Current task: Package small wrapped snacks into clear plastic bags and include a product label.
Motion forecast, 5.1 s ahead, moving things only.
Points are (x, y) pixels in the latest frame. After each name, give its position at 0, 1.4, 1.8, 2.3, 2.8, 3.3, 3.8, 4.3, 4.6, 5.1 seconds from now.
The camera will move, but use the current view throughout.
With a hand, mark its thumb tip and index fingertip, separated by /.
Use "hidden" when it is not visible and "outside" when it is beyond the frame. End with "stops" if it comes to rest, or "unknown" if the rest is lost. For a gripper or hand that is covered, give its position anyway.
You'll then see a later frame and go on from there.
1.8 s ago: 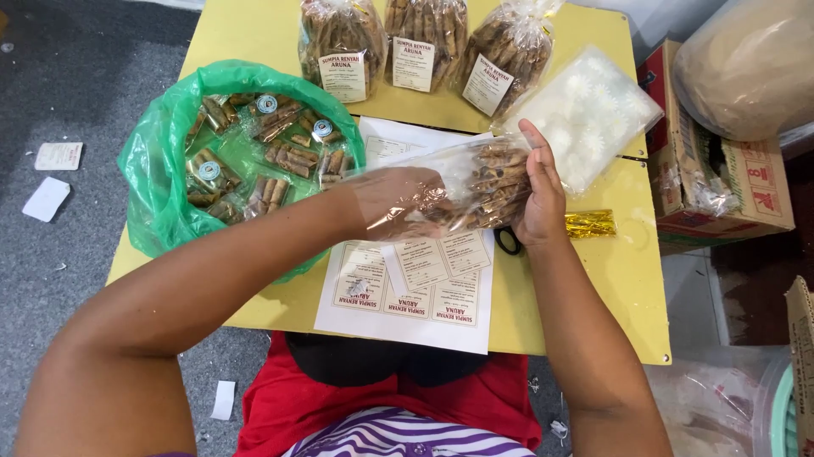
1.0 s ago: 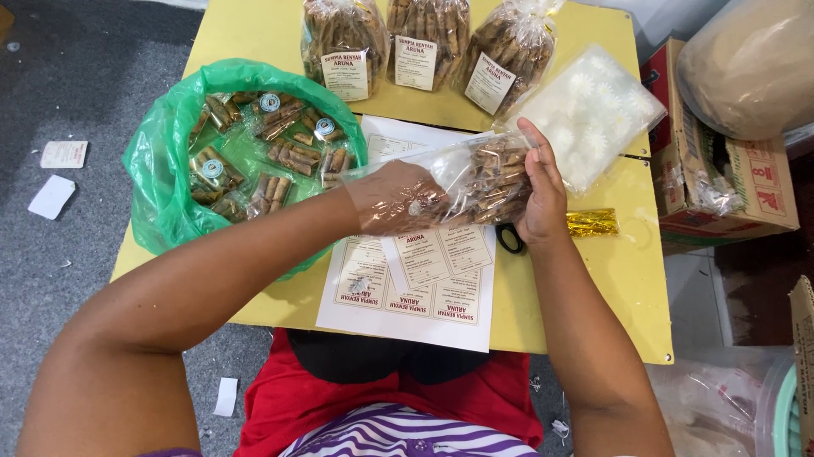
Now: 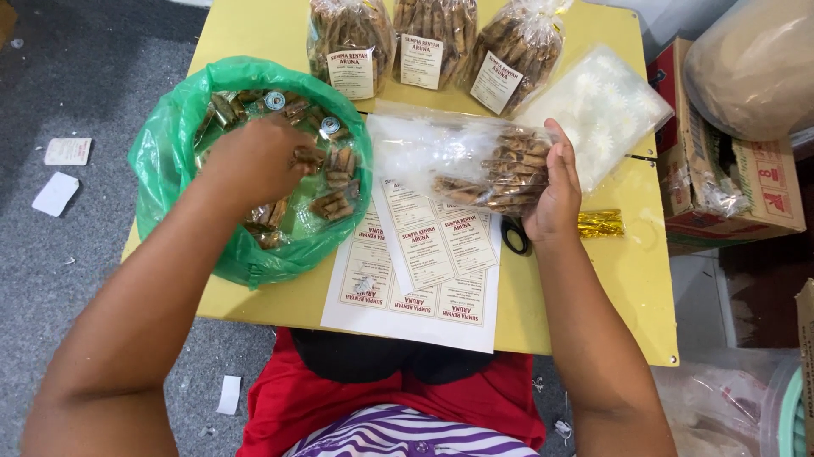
small wrapped packet of snack rolls: (303, 156) (359, 114) (382, 157) (416, 164) (435, 187) (449, 185) stops
small wrapped packet of snack rolls: (270, 211) (270, 211) hidden hidden hidden hidden (282, 185) (313, 160) (351, 163) (370, 149)
left hand: (296, 162)/(306, 149) (351, 119)/(365, 97) (369, 160)/(378, 145) (412, 169)/(409, 159) (417, 184)/(436, 182) (372, 175)/(404, 171) (293, 212)/(271, 154) (326, 172)/(328, 147) (359, 174)/(364, 152) (368, 150)/(361, 130)

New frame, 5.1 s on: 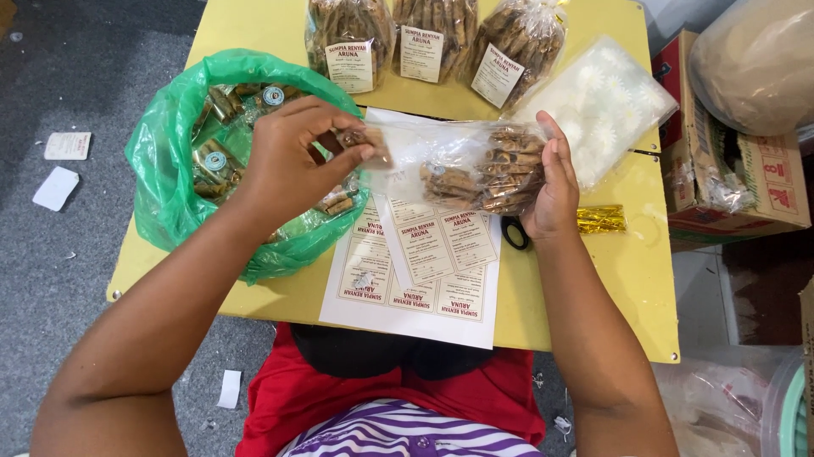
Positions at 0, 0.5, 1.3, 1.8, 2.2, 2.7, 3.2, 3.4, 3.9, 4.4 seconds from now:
small wrapped packet of snack rolls: (365, 145) (406, 159) (440, 174) (446, 183) (449, 185) (455, 170) stops
left hand: (366, 146)/(359, 125) (387, 159)/(398, 142) (400, 169)/(431, 164) (424, 177)/(456, 169) (410, 177)/(452, 156) (283, 138)/(284, 124) (302, 139)/(275, 81) (305, 144)/(285, 88) (320, 111)/(295, 86) (318, 169)/(316, 110)

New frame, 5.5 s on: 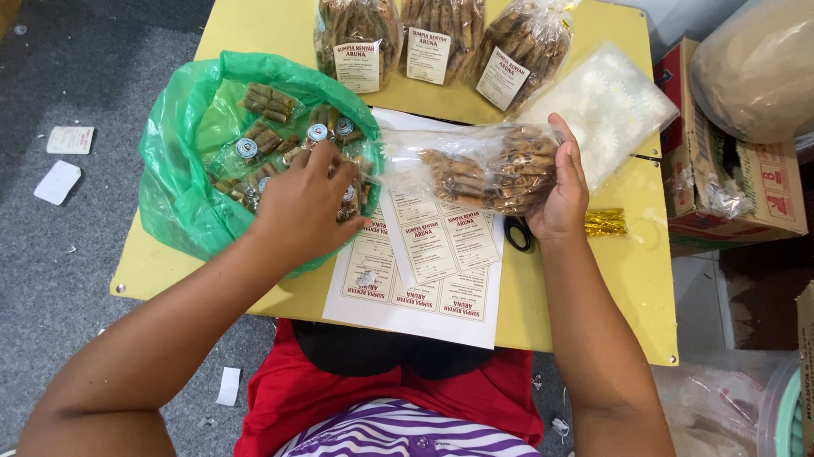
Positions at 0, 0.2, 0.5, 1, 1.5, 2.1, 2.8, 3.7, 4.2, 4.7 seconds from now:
small wrapped packet of snack rolls: (318, 159) (317, 157) (304, 143) (358, 133) (416, 150) (445, 162) (454, 155) stops
snack packet with round blue sticker: hidden hidden hidden hidden hidden hidden (302, 159) (338, 150) (341, 141) (331, 146)
left hand: (367, 224)/(347, 177) (356, 206)/(344, 171) (299, 158)/(314, 137) (373, 141)/(380, 138) (392, 141)/(378, 142) (410, 169)/(439, 159) (320, 167)/(309, 164) (329, 158)/(326, 145) (332, 138)/(326, 131) (311, 129)/(312, 122)

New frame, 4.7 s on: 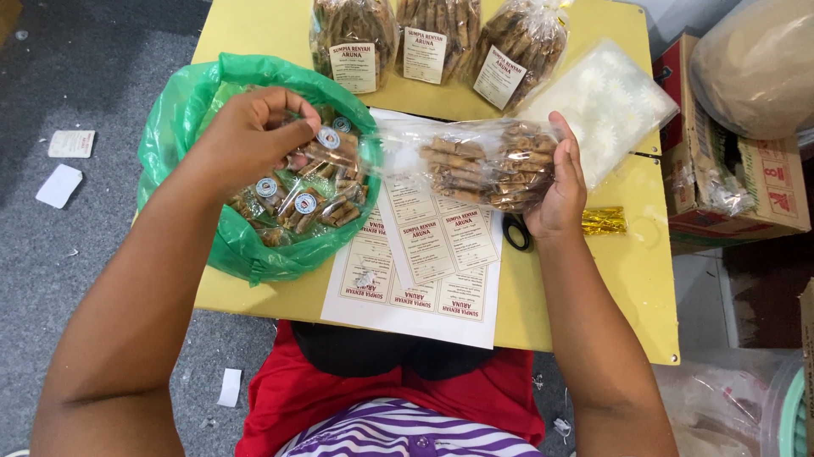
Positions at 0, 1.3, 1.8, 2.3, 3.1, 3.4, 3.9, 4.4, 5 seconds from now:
snack packet with round blue sticker: (332, 145) (411, 132) (420, 138) (420, 152) (430, 155) (444, 159) (454, 127) hidden hidden
left hand: (312, 128)/(313, 121) (387, 143)/(371, 124) (384, 160)/(373, 149) (378, 154)/(356, 153) (390, 154)/(395, 146) (404, 160)/(437, 136) (347, 99)/(337, 60) (404, 144)/(392, 121) (420, 148)/(398, 114)
right hand: (569, 143)/(556, 116) (559, 146)/(547, 118) (559, 146)/(548, 119) (559, 146)/(547, 119) (554, 147)/(541, 119) (557, 146)/(540, 118) (561, 147)/(546, 120) (552, 159)/(538, 132) (540, 157)/(525, 138)

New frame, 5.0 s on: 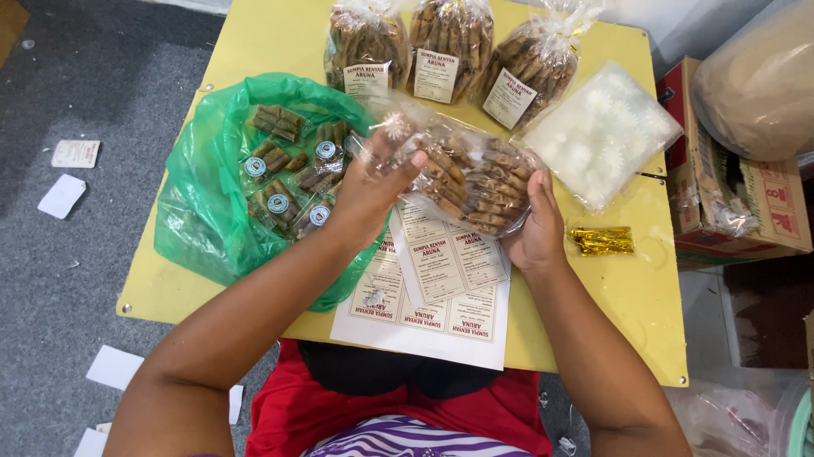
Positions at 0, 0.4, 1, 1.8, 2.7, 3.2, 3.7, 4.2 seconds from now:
clear plastic bag with white flower print: (460, 169) (459, 179) (482, 174) (481, 174) (479, 173) (480, 177) (474, 179) (482, 174)
snack packet with round blue sticker: (328, 146) (328, 146) (325, 143) (323, 141) (367, 136) (435, 136) (464, 147) (476, 140)
left hand: (421, 161)/(399, 127) (417, 153)/(416, 119) (356, 116)/(372, 101) (339, 174)/(322, 138) (393, 141)/(391, 125) (402, 127)/(389, 135) (412, 147)/(424, 153) (335, 155)/(340, 156)
right hand: (538, 171)/(522, 152) (534, 171)/(511, 160) (581, 166)/(534, 145) (578, 162)/(541, 139) (578, 164)/(532, 145) (576, 164)/(536, 143) (574, 164)/(534, 142) (578, 163)/(541, 140)

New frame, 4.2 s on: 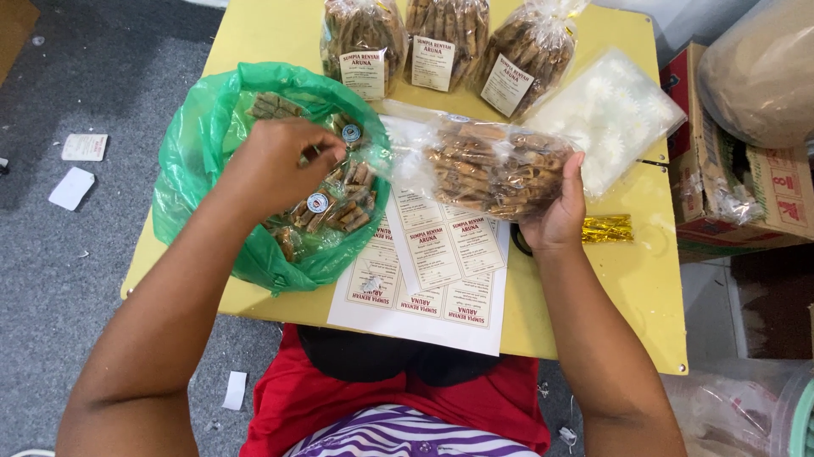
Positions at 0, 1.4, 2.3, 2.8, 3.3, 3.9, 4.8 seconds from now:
clear plastic bag with white flower print: (483, 166) (484, 167) (475, 169) (468, 178) (469, 181) (475, 171) (484, 176)
left hand: (334, 148)/(339, 149) (490, 175)/(471, 127) (480, 171)/(458, 106) (473, 153)/(470, 129) (483, 156)/(476, 133) (480, 204)/(453, 128) (477, 224)/(466, 144)
right hand: (581, 155)/(543, 132) (527, 142)/(520, 120) (492, 174)/(514, 126) (490, 178)/(510, 136) (496, 178)/(516, 139) (506, 166)/(527, 128) (549, 145)/(564, 101)

